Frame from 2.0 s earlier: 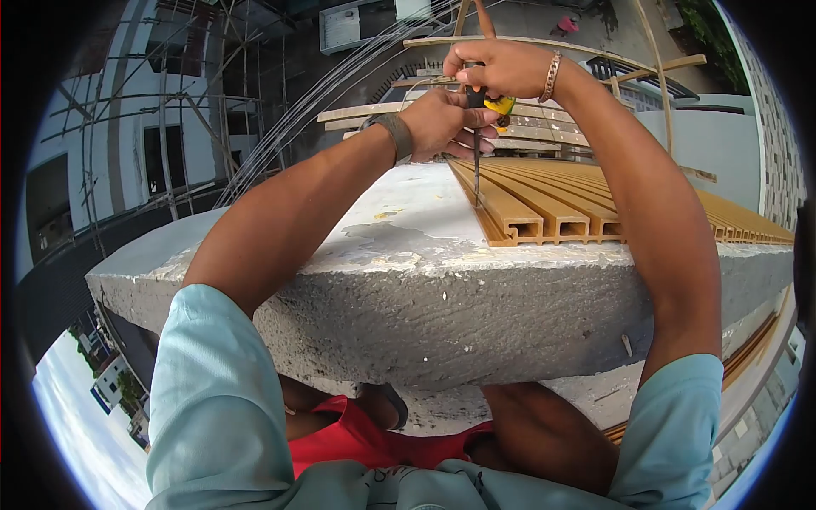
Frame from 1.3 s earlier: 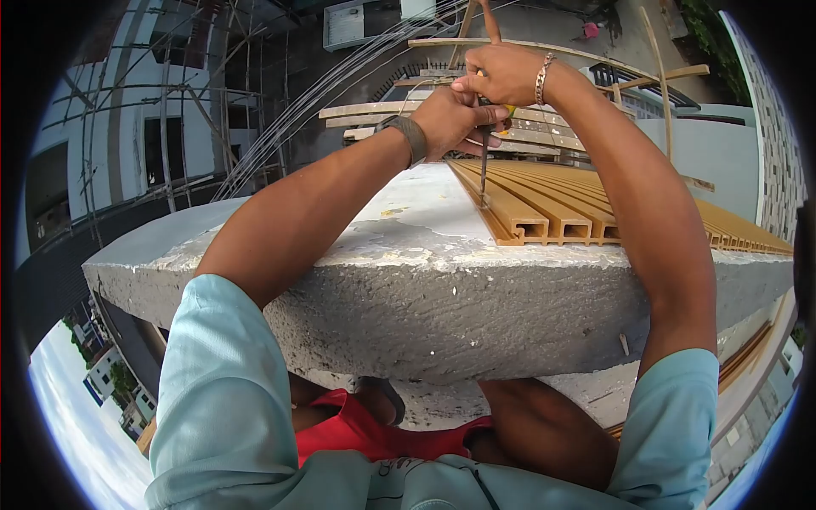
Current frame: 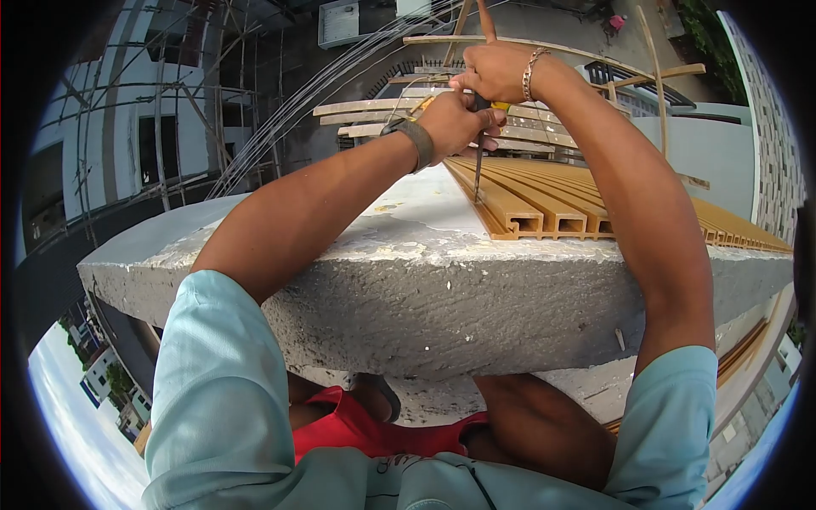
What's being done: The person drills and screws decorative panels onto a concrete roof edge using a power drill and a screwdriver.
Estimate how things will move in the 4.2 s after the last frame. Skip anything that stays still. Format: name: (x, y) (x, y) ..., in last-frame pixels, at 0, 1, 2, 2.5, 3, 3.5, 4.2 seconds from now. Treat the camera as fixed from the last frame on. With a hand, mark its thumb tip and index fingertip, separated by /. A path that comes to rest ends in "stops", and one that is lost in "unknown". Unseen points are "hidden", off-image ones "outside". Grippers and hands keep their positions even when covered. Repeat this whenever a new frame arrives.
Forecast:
left hand: (504, 116)/(498, 118) (495, 111)/(496, 115) (493, 118)/(497, 126) (498, 121)/(496, 128) (504, 126)/(503, 138) (494, 119)/(497, 127) (505, 120)/(503, 134)
right hand: (459, 82)/(481, 80) (455, 76)/(475, 76) (453, 87)/(460, 80) (463, 87)/(478, 83) (468, 87)/(489, 86) (463, 92)/(476, 81) (473, 84)/(487, 81)

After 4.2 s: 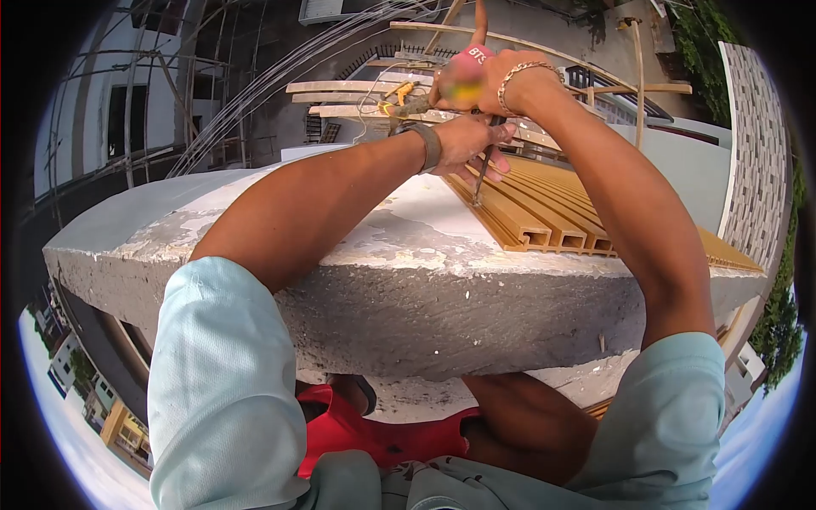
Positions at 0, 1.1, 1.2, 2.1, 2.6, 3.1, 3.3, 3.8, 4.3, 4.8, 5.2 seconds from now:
right hand: (491, 89)/(502, 87) (471, 94)/(481, 91) (476, 98)/(479, 93) (477, 92)/(478, 86) (483, 92)/(498, 92) (488, 104)/(490, 91) (502, 106)/(511, 96) (486, 95)/(496, 85) (483, 100)/(497, 94) (494, 103)/(502, 98) (489, 106)/(501, 89)

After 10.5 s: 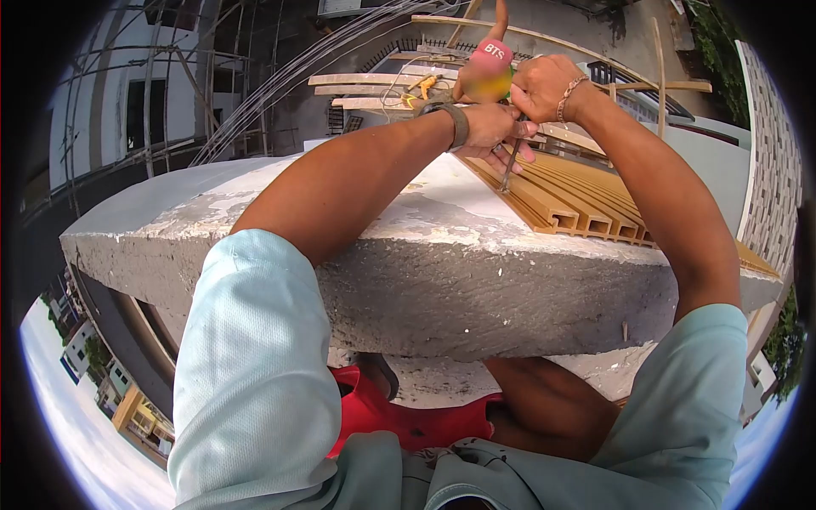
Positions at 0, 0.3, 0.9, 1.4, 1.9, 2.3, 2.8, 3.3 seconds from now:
screwdriver with black and orange handle: (518, 140) (515, 140) (517, 143) (518, 142) (721, 363) (559, 335) hidden hidden
left hand: (536, 126)/(534, 136) (532, 127)/(532, 138) (536, 129)/(534, 138) (537, 127)/(537, 136) (629, 334)/(696, 247) (499, 275)/(506, 203) (495, 277)/(487, 215) (501, 288)/(481, 224)
right hand: (516, 92)/(525, 92) (523, 96)/(528, 85) (523, 94)/(525, 90) (524, 100)/(532, 85) (714, 401)/(728, 375) (557, 328)/(547, 327) (550, 295)/(557, 297) (544, 323)/(550, 320)

